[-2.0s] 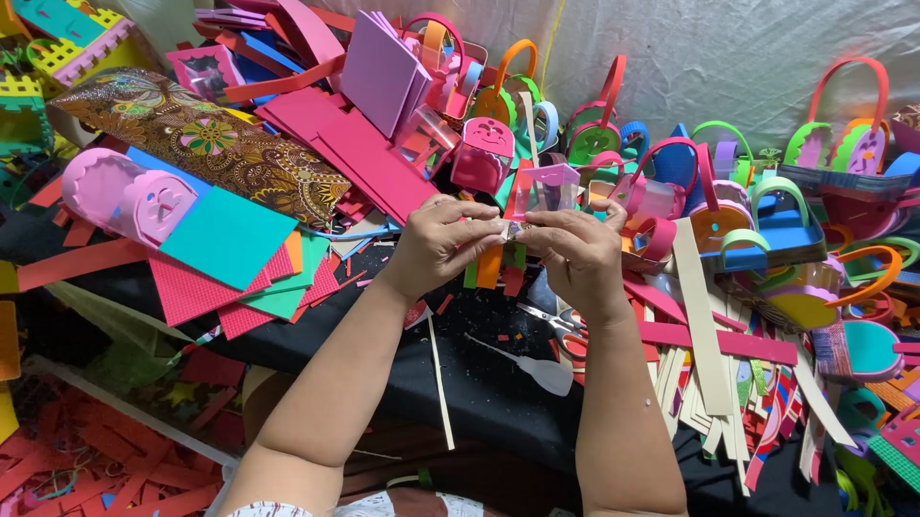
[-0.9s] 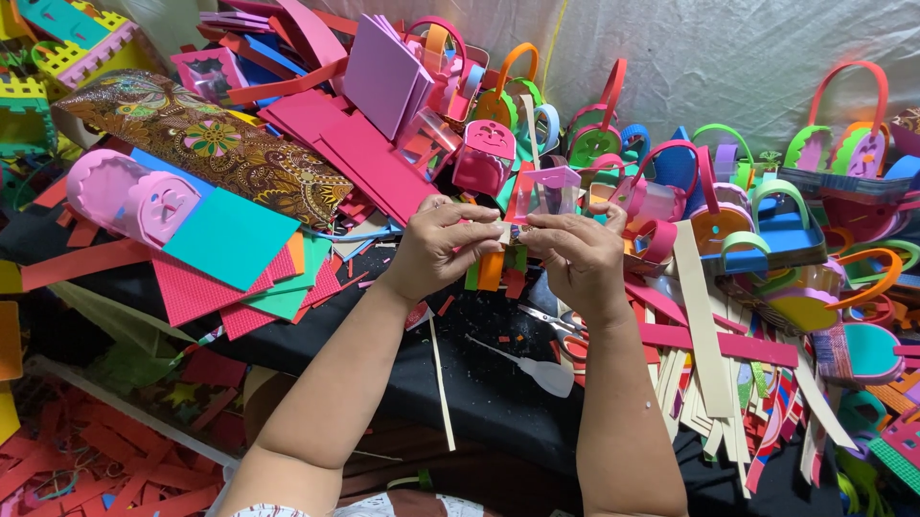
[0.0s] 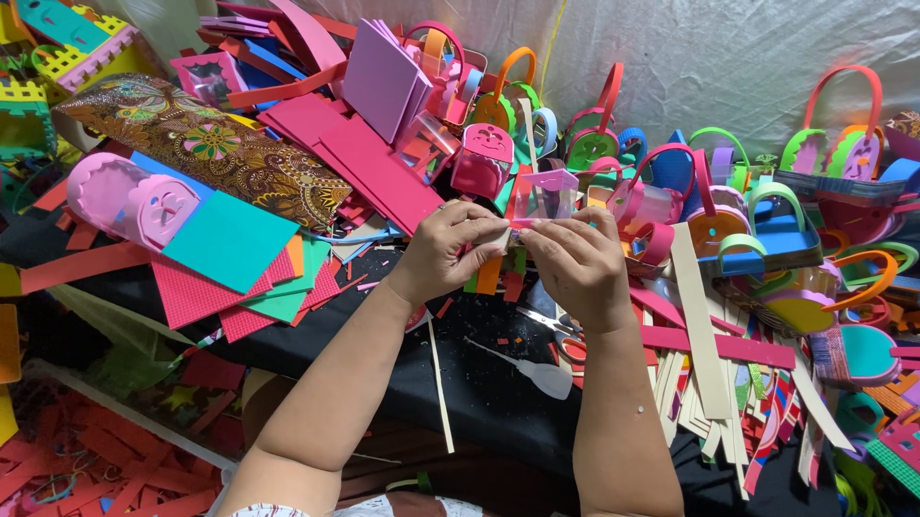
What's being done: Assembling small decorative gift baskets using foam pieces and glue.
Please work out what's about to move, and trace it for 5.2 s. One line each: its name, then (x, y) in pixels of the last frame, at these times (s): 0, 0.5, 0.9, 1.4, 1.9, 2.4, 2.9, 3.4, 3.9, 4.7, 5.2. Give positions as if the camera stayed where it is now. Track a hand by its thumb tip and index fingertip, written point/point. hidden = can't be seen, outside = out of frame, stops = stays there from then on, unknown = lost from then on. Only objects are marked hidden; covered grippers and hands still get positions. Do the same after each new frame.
left hand: (505, 247)/(510, 227) (507, 248)/(511, 231) (506, 246)/(507, 224) (510, 247)/(509, 223) (510, 249)/(510, 226) (515, 257)/(517, 228) (523, 251)/(518, 230) (522, 250)/(516, 232) (510, 244)/(517, 217) (489, 234)/(496, 205) (483, 223)/(488, 201)
right hand: (531, 235)/(520, 237) (537, 234)/(528, 232) (531, 235)/(527, 246) (535, 235)/(532, 251) (537, 235)/(531, 248) (542, 241)/(519, 245) (531, 258)/(543, 222) (551, 236)/(530, 235) (550, 234)/(529, 232) (542, 229)/(522, 217) (523, 242)/(541, 195)

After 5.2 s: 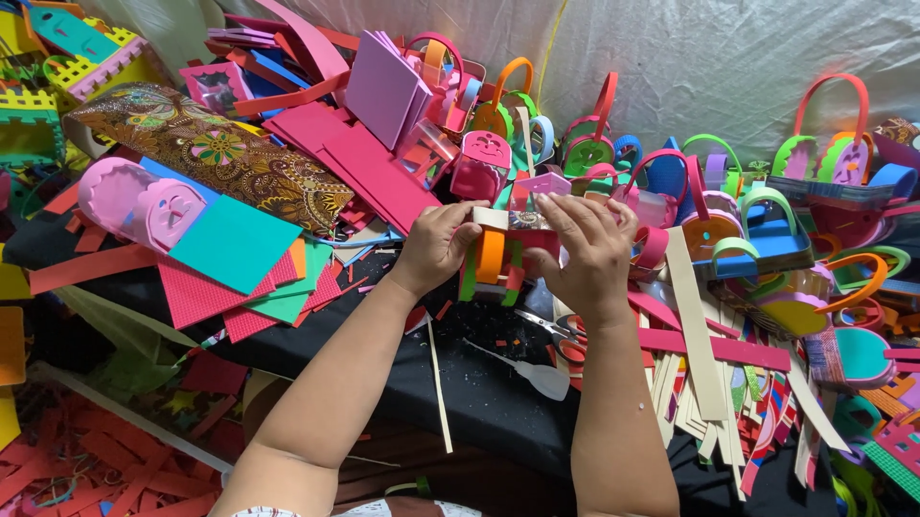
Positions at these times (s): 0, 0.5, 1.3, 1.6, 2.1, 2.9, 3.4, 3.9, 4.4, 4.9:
pink foam basket with green arches, orange handle and patterned trim: (507, 254) (472, 302) (474, 305) (475, 304) (475, 305) (476, 306) (471, 293) (445, 277) (441, 295) (438, 270)
left hand: (483, 227)/(487, 205) (471, 226)/(494, 221) (489, 236)/(506, 241) (492, 235)/(511, 242) (496, 233)/(513, 237) (493, 232)/(513, 223) (469, 215)/(481, 220) (444, 198)/(457, 212) (377, 207)/(402, 218) (392, 175)/(427, 179)
right hand: (521, 245)/(539, 199) (550, 247)/(528, 219) (521, 262)/(517, 251) (516, 255)/(512, 248) (520, 253)/(515, 251) (512, 253)/(511, 247) (584, 241)/(567, 215) (519, 296)/(514, 220) (482, 276)/(483, 246) (485, 277)/(508, 254)

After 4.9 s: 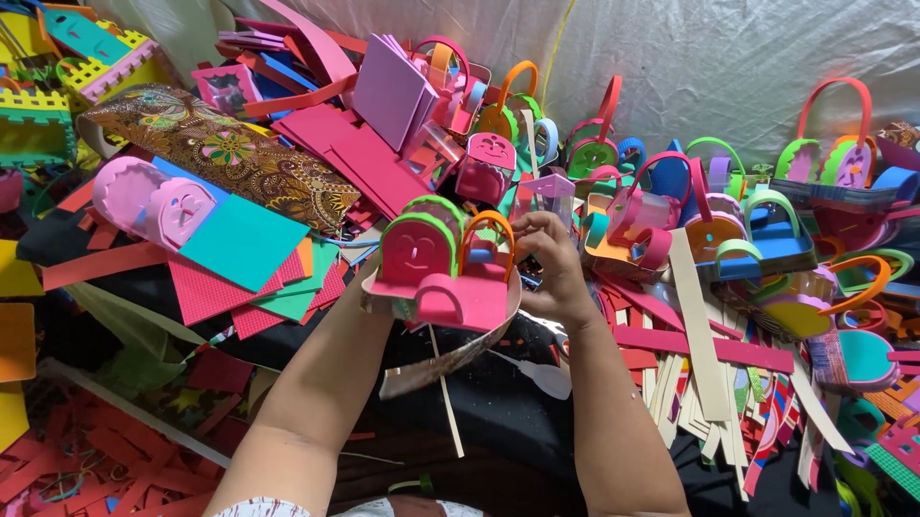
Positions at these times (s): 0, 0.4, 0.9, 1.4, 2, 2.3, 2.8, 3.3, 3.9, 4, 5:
pink foam basket with green arches, orange handle and patterned trim: (443, 273) (505, 221) (506, 234) (505, 232) (506, 232) (505, 234) (511, 237) (498, 184) (487, 198) (494, 213) (497, 248)
left hand: (398, 178)/(433, 182) (355, 165)/(397, 158) (502, 253)/(495, 236) (500, 251)/(501, 246) (497, 250)/(502, 243) (487, 256)/(494, 233) (498, 262)/(482, 246) (507, 262)/(477, 185) (468, 232)/(466, 193) (468, 235)/(476, 199) (477, 242)/(485, 223)
right hand: (490, 280)/(513, 257) (534, 247)/(562, 235) (514, 264)/(532, 243) (515, 254)/(523, 251) (522, 251)/(522, 250) (528, 243)/(528, 242) (518, 284)/(552, 199) (495, 258)/(546, 193) (560, 359)/(564, 336) (559, 362)/(567, 339) (596, 365)/(587, 324)

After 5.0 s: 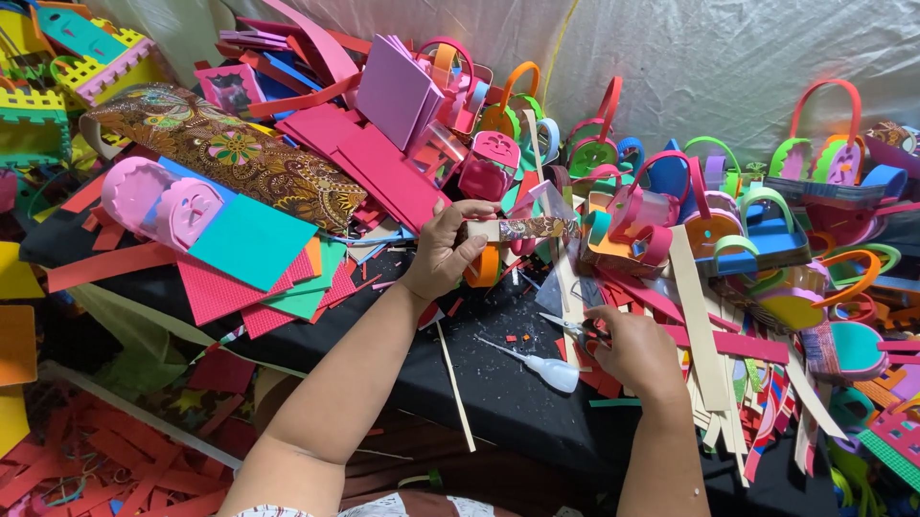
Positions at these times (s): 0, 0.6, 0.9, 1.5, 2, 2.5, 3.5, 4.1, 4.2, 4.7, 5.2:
scissors with black and orange handles: (575, 329) (550, 252) (533, 252) (521, 285) (512, 285) stops
right hand: (600, 355)/(591, 315) (520, 247)/(544, 216) (502, 256)/(531, 216) (507, 299)/(518, 277) (496, 294)/(509, 273) (498, 288)/(514, 269) (494, 281)/(510, 267) stops

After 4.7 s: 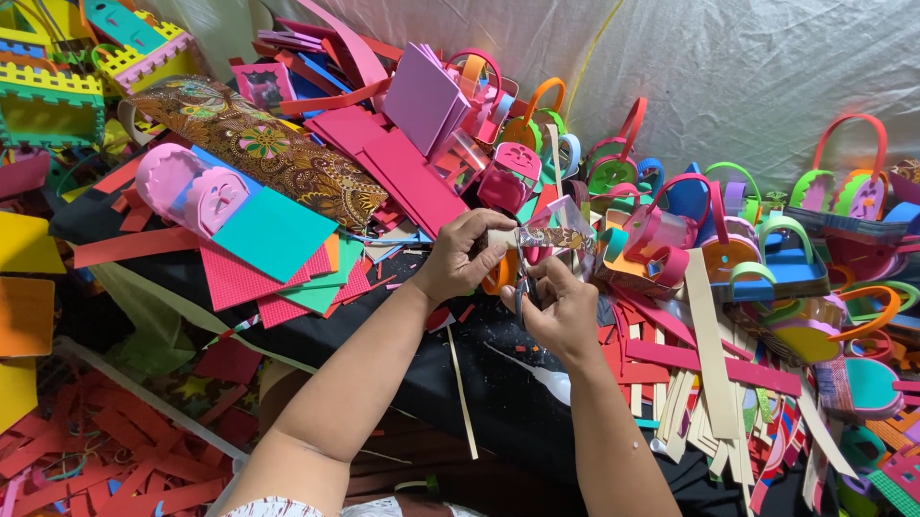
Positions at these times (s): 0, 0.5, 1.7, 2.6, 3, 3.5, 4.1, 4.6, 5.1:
scissors with black and orange handles: (522, 290) (525, 290) (527, 289) (525, 347) stops
right hand: (507, 289)/(525, 276) (509, 288)/(526, 276) (512, 291)/(526, 282) (533, 260)/(541, 221) (523, 252)/(522, 230) (525, 255)/(528, 228) (521, 255)/(522, 233) (535, 253)/(540, 236) (530, 252)/(533, 241)

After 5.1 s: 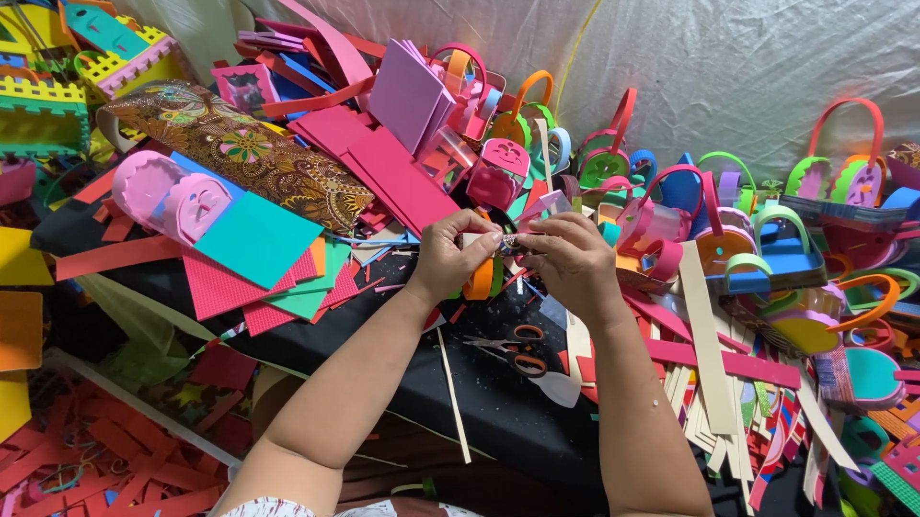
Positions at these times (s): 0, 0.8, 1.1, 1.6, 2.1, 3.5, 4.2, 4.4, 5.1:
left hand: (501, 235)/(501, 233) (513, 251)/(508, 237) (496, 255)/(498, 227) (497, 248)/(505, 223) (501, 252)/(507, 229) (491, 251)/(507, 238) (492, 244)/(500, 249) (488, 243)/(506, 241) (497, 256)/(503, 247)
right hand: (518, 251)/(521, 239) (504, 253)/(509, 234) (513, 257)/(541, 240) (501, 247)/(511, 248) (504, 250)/(511, 249) (506, 266)/(507, 256) (496, 267)/(495, 264) (498, 268)/(498, 262) (496, 287)/(513, 238)

